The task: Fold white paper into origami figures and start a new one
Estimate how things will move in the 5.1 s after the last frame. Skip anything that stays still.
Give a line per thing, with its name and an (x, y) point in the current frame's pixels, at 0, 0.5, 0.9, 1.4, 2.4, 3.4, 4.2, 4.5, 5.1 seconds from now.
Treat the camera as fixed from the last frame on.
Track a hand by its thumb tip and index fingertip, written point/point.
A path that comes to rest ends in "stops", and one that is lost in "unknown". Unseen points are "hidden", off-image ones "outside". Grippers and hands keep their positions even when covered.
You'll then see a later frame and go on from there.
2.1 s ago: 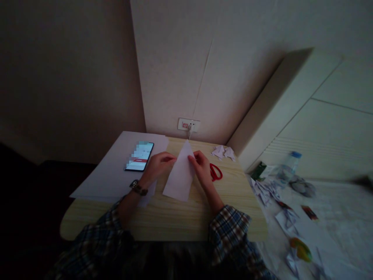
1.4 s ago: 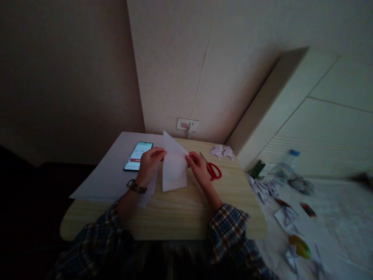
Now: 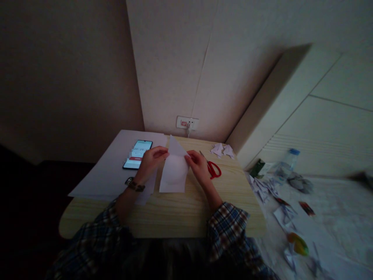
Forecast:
white paper piece with slanted edge: (174, 168) (172, 169) (171, 169) (183, 172) (174, 151) (177, 151) (177, 155) (180, 148) (178, 141)
left hand: (172, 154)/(169, 153) (173, 155)/(170, 156) (171, 154)/(168, 155) (168, 152)/(176, 155) (173, 154)/(169, 145) (171, 151)/(168, 150) (171, 154)/(171, 146) (170, 154)/(170, 148) (172, 156)/(171, 150)
right hand: (185, 156)/(184, 157) (185, 157)/(183, 159) (186, 157)/(183, 156) (190, 155)/(186, 156) (182, 159)/(183, 157) (182, 159)/(185, 152) (188, 162)/(181, 160) (189, 163)/(183, 160) (191, 162)/(190, 158)

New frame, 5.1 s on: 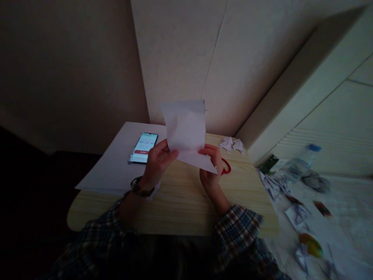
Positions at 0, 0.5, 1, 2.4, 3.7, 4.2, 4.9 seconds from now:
white paper piece with slanted edge: (186, 134) (197, 129) (196, 129) (193, 128) (189, 139) (194, 149) (193, 152)
left hand: (179, 151)/(178, 144) (183, 152)/(172, 133) (179, 150)/(181, 149) (179, 148)/(171, 146) (174, 145)/(175, 142) (184, 154)/(194, 148) (186, 155)/(191, 154)
right hand: (201, 157)/(199, 153) (206, 155)/(204, 153) (204, 155)/(202, 154) (194, 152)/(196, 153) (192, 151)/(196, 145) (189, 155)/(190, 155) (190, 155)/(191, 156)

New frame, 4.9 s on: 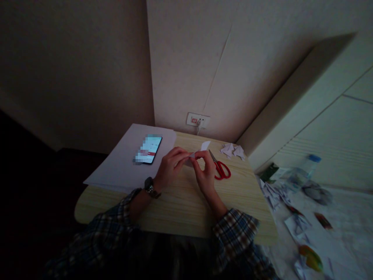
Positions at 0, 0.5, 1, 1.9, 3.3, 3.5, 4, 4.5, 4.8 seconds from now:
white paper piece with slanted edge: (196, 156) (194, 161) (195, 163) (191, 166) (191, 157) (190, 157) (189, 159) (187, 157) (188, 156)
left hand: (188, 158)/(193, 157) (188, 161)/(195, 157) (189, 160)/(193, 160) (188, 158)/(190, 160) (185, 156)/(185, 158) (185, 157)/(186, 158) (185, 159)/(188, 159) (179, 151)/(180, 153) (178, 151)/(180, 153)
right hand: (192, 158)/(193, 159) (196, 158)/(197, 159) (194, 158)/(197, 156) (193, 158)/(193, 160) (200, 155)/(197, 155) (193, 158)/(192, 158) (189, 160)/(189, 161) (198, 157)/(195, 159) (199, 157)/(196, 157)

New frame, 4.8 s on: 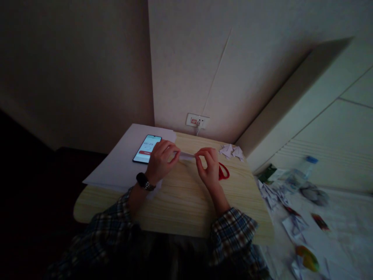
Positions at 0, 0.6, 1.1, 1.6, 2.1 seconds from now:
left hand: (177, 152)/(179, 154) (182, 156)/(184, 158) (177, 151)/(180, 149) (183, 157)/(185, 157) (184, 157)/(186, 158)
right hand: (198, 157)/(195, 158) (190, 159)/(187, 161) (199, 154)/(197, 156) (190, 159)/(188, 160) (191, 159)/(189, 159)

